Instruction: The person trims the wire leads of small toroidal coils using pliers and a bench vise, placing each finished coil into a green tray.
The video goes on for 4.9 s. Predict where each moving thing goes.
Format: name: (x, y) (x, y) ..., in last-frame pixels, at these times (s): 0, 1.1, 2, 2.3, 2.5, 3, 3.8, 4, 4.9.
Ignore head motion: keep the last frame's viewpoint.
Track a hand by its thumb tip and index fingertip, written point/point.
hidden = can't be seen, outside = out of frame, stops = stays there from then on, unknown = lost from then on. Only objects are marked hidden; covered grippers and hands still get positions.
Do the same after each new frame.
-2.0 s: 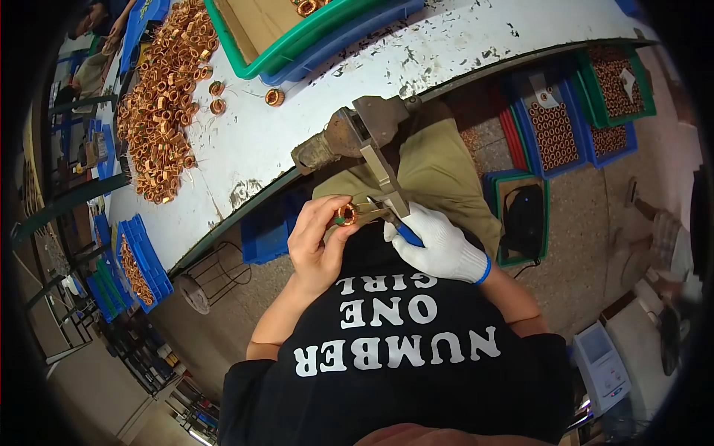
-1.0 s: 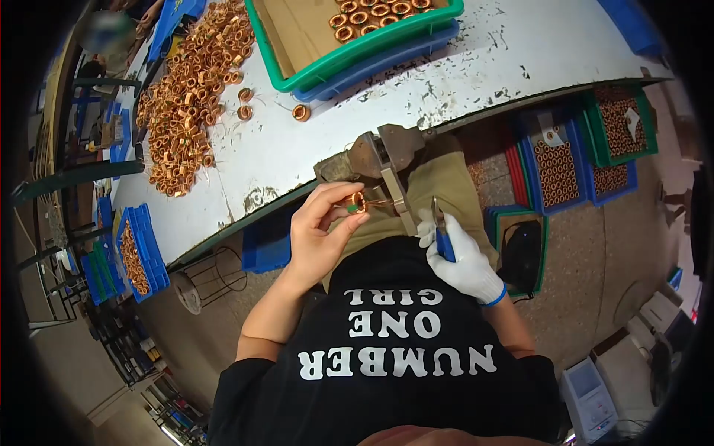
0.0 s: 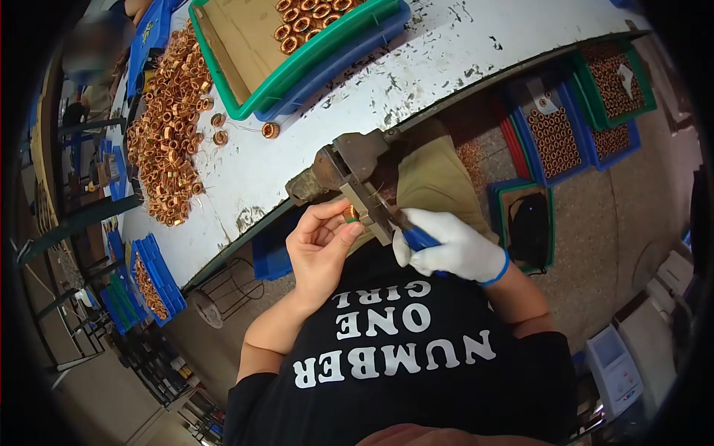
blue-handled pliers: (409, 231) (405, 226) (443, 259) (400, 240) (404, 244) (405, 240) (387, 223) (407, 226) (465, 158)
copper toroidal coil: (351, 213) (350, 214) (353, 211) (352, 211) (353, 212) (355, 214) (356, 213) (356, 213) (319, 225)
left hand: (358, 230)/(345, 202) (359, 231)/(344, 203) (360, 228)/(348, 202) (361, 229)/(347, 201) (362, 230)/(348, 202) (362, 230)/(348, 205) (363, 230)/(350, 204) (362, 231)/(349, 204) (325, 232)/(306, 203)
right hand: (422, 265)/(385, 232) (407, 251)/(386, 215) (441, 262)/(430, 213) (419, 228)/(397, 191) (430, 245)/(401, 206) (410, 266)/(383, 218) (432, 221)/(385, 178) (420, 241)/(387, 193) (455, 180)/(449, 117)

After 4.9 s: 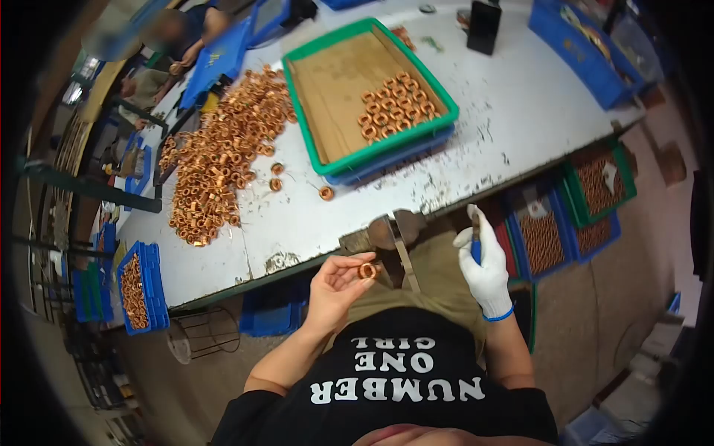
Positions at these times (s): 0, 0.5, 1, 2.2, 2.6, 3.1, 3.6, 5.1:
blue-handled pliers: (476, 237) (460, 152) (463, 153) (461, 153) (461, 153) (460, 154) (461, 156) (357, 271)
copper toroidal coil: (367, 271) (339, 105) (359, 110) stops
copper toroidal coil: (326, 193) (326, 193) (326, 193) (326, 193) (325, 191) (293, 210) (268, 193) (307, 242)
left hand: (372, 275)/(363, 251) (339, 115)/(337, 97) (238, 90)/(253, 79) (233, 363)/(246, 365) (330, 197)/(320, 184) (306, 218)/(297, 201) (282, 196)/(265, 180) (315, 256)/(304, 228)
right hand: (467, 254)/(470, 209) (462, 168)/(468, 135) (463, 168)/(467, 137) (460, 159)/(467, 138) (462, 168)/(468, 138) (461, 169)/(468, 137) (459, 171)/(468, 134) (366, 281)/(338, 237)

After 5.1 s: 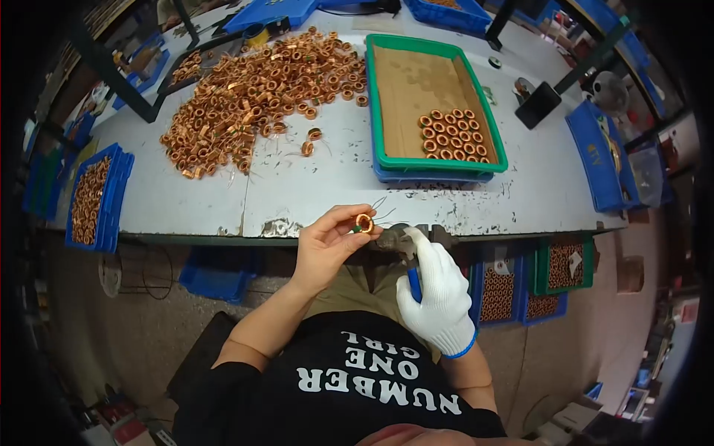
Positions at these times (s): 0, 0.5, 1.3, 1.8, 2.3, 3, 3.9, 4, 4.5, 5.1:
blue-handled pliers: (412, 268) (411, 269) (400, 282) (408, 278) (469, 291) (388, 305) (411, 308) (417, 307) (434, 309) (444, 306)
copper toroidal coil: (363, 223) (376, 234) (382, 224) (397, 241) (378, 250) (388, 273) (396, 270) (405, 272) (450, 267) (461, 261)
left hand: (366, 239)/(367, 208) (368, 251)/(373, 213) (363, 240)/(367, 210) (375, 256)/(381, 225) (353, 266)/(358, 239) (356, 290)/(361, 267) (367, 289)/(370, 267) (377, 292)/(382, 270) (415, 287)/(422, 264) (415, 288)/(416, 260)
right hand: (409, 279)/(411, 231) (415, 280)/(413, 234) (416, 291)/(406, 246) (423, 290)/(412, 244) (452, 307)/(457, 263) (390, 314)/(386, 279) (403, 323)/(399, 295) (410, 320)/(408, 292) (426, 323)/(428, 290) (445, 315)/(445, 279)

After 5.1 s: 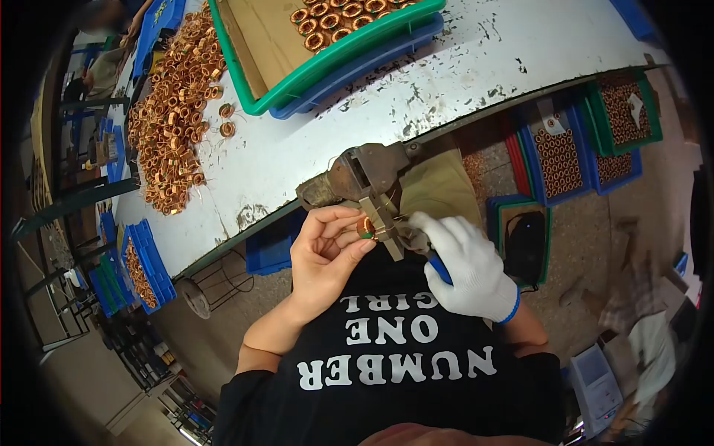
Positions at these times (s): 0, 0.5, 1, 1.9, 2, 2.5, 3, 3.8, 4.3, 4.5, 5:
blue-handled pliers: (428, 254) (429, 269) (431, 253) (424, 244) (419, 243) (416, 245) (426, 260) (421, 264) (405, 246) (438, 240) (417, 250)
left hand: (369, 248)/(352, 211) (370, 245)/(362, 210) (373, 246)/(363, 216) stops
right hand: (439, 263)/(416, 216) (438, 271)/(416, 230) (433, 269)/(422, 229) (424, 270)/(410, 229) (422, 266)/(409, 225) (420, 260)/(408, 219) (435, 263)/(420, 224) (427, 281)/(407, 232) (442, 244)/(410, 197) (441, 259)/(419, 206) (421, 271)/(397, 220)

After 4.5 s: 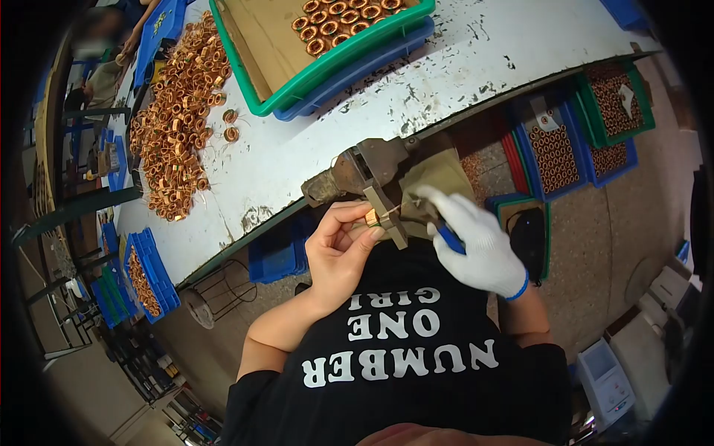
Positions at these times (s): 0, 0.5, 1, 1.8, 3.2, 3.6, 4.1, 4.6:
blue-handled pliers: (440, 226) (420, 239) (444, 232) (469, 216) (428, 227) (416, 241) (398, 246) (388, 260)
copper toroidal coil: (371, 217) (371, 220) (349, 231) (268, 43) (299, 70) stops
copper toroidal coil: (230, 116) (230, 116) (230, 116) hidden (220, 171) (282, 207) (309, 227) (325, 230)
left hand: (377, 233)/(369, 208) (378, 235)/(368, 208) (355, 244)/(344, 219) (266, 54)/(267, 31) (211, 179)/(217, 160) (266, 216)/(281, 184) (305, 238)/(304, 205) (325, 243)/(323, 220)
right hand: (444, 246)/(419, 195) (424, 260)/(399, 211) (435, 249)/(424, 196) (455, 240)/(453, 188) (423, 255)/(414, 214) (413, 262)/(401, 227) (403, 266)/(392, 254) (395, 274)/(367, 238)

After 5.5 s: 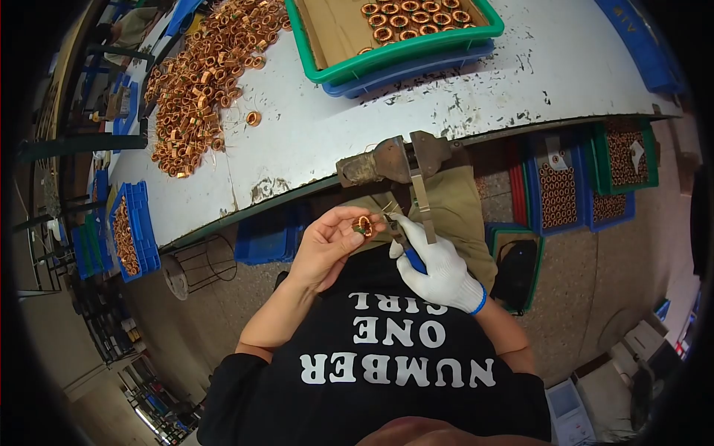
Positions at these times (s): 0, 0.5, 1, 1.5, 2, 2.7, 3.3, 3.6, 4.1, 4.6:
blue-handled pliers: (406, 245) (401, 249) (399, 247) (397, 249) (397, 253) (437, 244) (442, 241) (446, 235) (446, 238) (442, 233)
copper toroidal coil: (363, 225) (351, 220) (345, 214) (357, 223) (363, 225) (381, 216) (405, 207) stops
left hand: (362, 239)/(365, 212) (351, 233)/(351, 203) (346, 228)/(345, 197) (356, 236)/(360, 206) (362, 238)/(365, 210) (379, 230)/(380, 200) (408, 227)/(405, 195) stops
right hand: (408, 259)/(395, 214) (400, 264)/(389, 219) (402, 261)/(382, 216) (404, 261)/(389, 217) (401, 262)/(390, 217) (429, 269)/(420, 235) (446, 259)/(437, 215) (450, 266)/(429, 225) (444, 259)/(440, 216) (446, 251)/(437, 212)

